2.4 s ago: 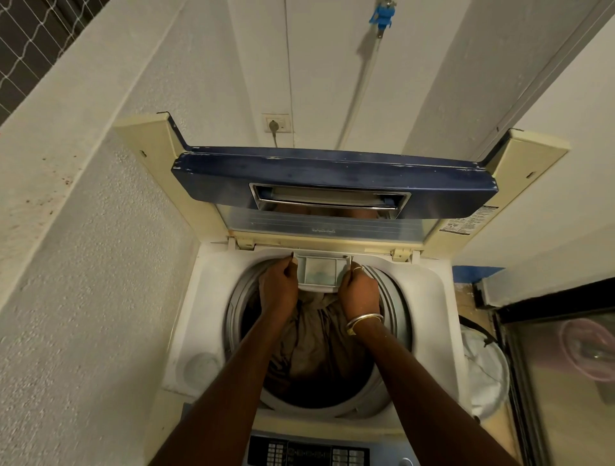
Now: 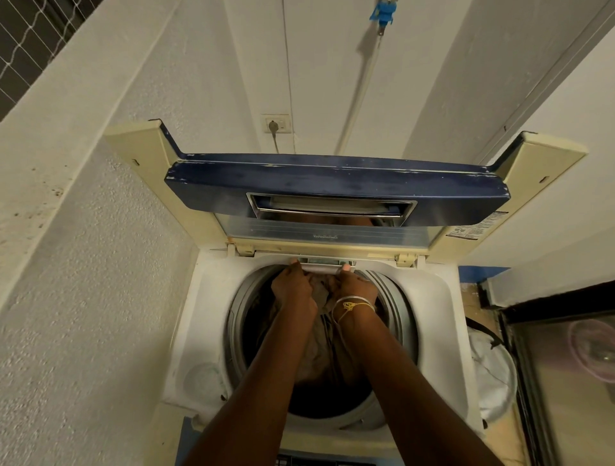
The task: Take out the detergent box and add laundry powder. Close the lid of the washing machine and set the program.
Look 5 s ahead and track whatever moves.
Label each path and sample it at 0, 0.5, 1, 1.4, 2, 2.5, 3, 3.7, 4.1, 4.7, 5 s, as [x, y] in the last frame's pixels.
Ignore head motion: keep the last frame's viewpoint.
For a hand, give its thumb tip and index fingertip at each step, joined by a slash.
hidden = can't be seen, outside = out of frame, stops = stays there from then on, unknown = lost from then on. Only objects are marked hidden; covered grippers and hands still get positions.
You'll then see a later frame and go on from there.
blue and cream folding washing machine lid: [332, 199] [332, 199] [332, 199] [332, 199] [332, 199] [332, 199] [332, 199] [332, 199] [332, 202] [331, 242] [329, 302]
right hand: [343, 263]/[339, 271] [341, 264]/[335, 269] [341, 269]/[335, 275] [339, 276]/[333, 284] [309, 320]/[330, 294] [305, 348]/[334, 299] [342, 378]/[361, 317] [330, 280]/[354, 213] [336, 268]/[342, 214] [329, 299]/[345, 293] [327, 388]/[345, 401]

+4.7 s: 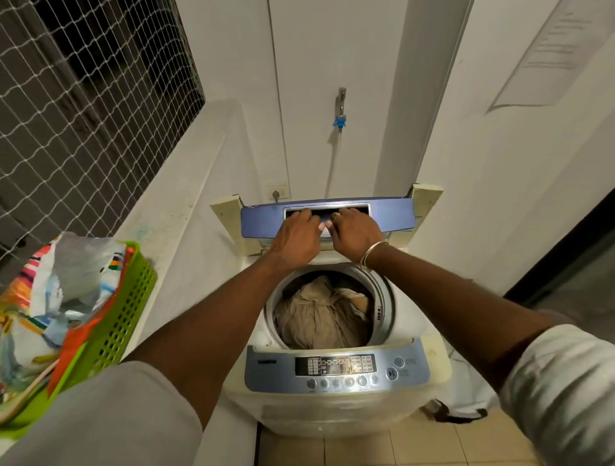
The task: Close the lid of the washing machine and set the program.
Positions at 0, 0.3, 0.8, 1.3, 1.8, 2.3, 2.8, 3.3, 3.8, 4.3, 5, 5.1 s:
blue and cream folding washing machine lid: [327, 219] [330, 242] [328, 279] stops
left hand: [318, 225]/[315, 228] [319, 257]/[312, 265] [317, 334]/[315, 340] [311, 347]/[316, 347] [329, 383]/[327, 357] [352, 431]/[344, 394] [353, 443]/[344, 404] [354, 429]/[344, 389] [349, 428]/[339, 389] [343, 446]/[334, 404] outside/[327, 426] outside/[325, 426]
right hand: [329, 221]/[336, 226] [333, 254]/[343, 268] [340, 330]/[347, 337] [347, 341]/[346, 342] [346, 373]/[352, 343] [356, 428]/[365, 386] [359, 431]/[370, 389] [384, 408]/[393, 372] [390, 389]/[393, 375] [373, 431]/[377, 393] outside/[355, 417] outside/[352, 417]

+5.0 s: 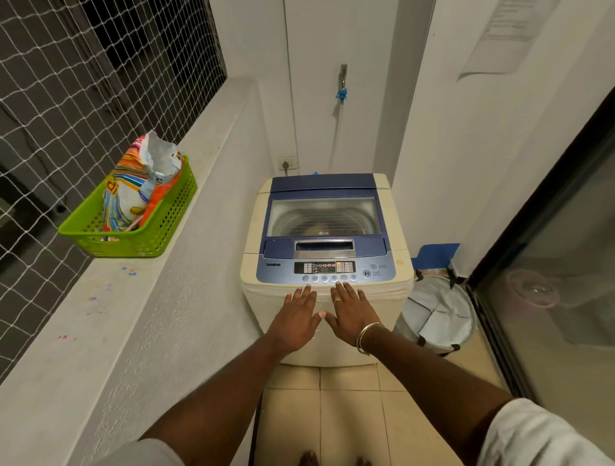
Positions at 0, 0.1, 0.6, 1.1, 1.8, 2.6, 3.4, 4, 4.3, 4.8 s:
left hand: [322, 311]/[314, 289] [321, 310]/[313, 289] [320, 310]/[311, 288] [314, 308]/[307, 286] [302, 302]/[296, 283] [297, 292]/[296, 273] [295, 293]/[296, 274] [311, 308]/[305, 284] [314, 306]/[306, 282] [317, 308]/[310, 284]
right hand: [322, 308]/[334, 286] [320, 308]/[332, 285] [324, 308]/[334, 286] [320, 308]/[329, 286] [304, 304]/[311, 284] [308, 304]/[313, 283] [317, 291]/[318, 281] [317, 312]/[332, 287] stops

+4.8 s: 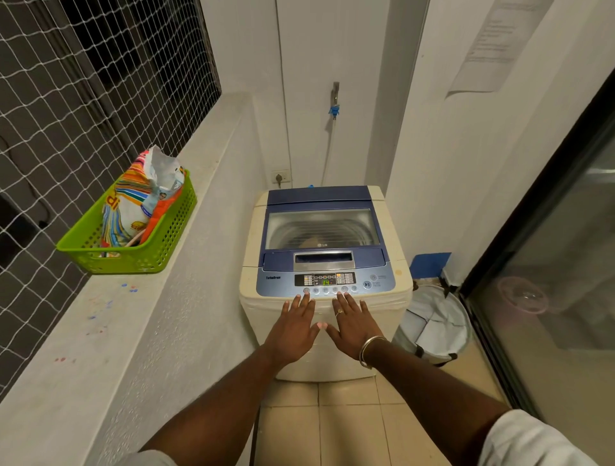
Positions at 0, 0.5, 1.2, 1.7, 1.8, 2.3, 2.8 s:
left hand: [321, 321]/[312, 297] [323, 322]/[316, 298] [335, 323]/[328, 300] [343, 308]/[338, 285] [345, 305]/[340, 283] [352, 297]/[344, 278] [352, 295]/[345, 277]
right hand: [324, 321]/[336, 298] [331, 322]/[339, 298] [351, 313]/[361, 290] [359, 310]/[367, 288] [361, 310]/[367, 288] [361, 308]/[366, 290] [371, 294]/[371, 288]

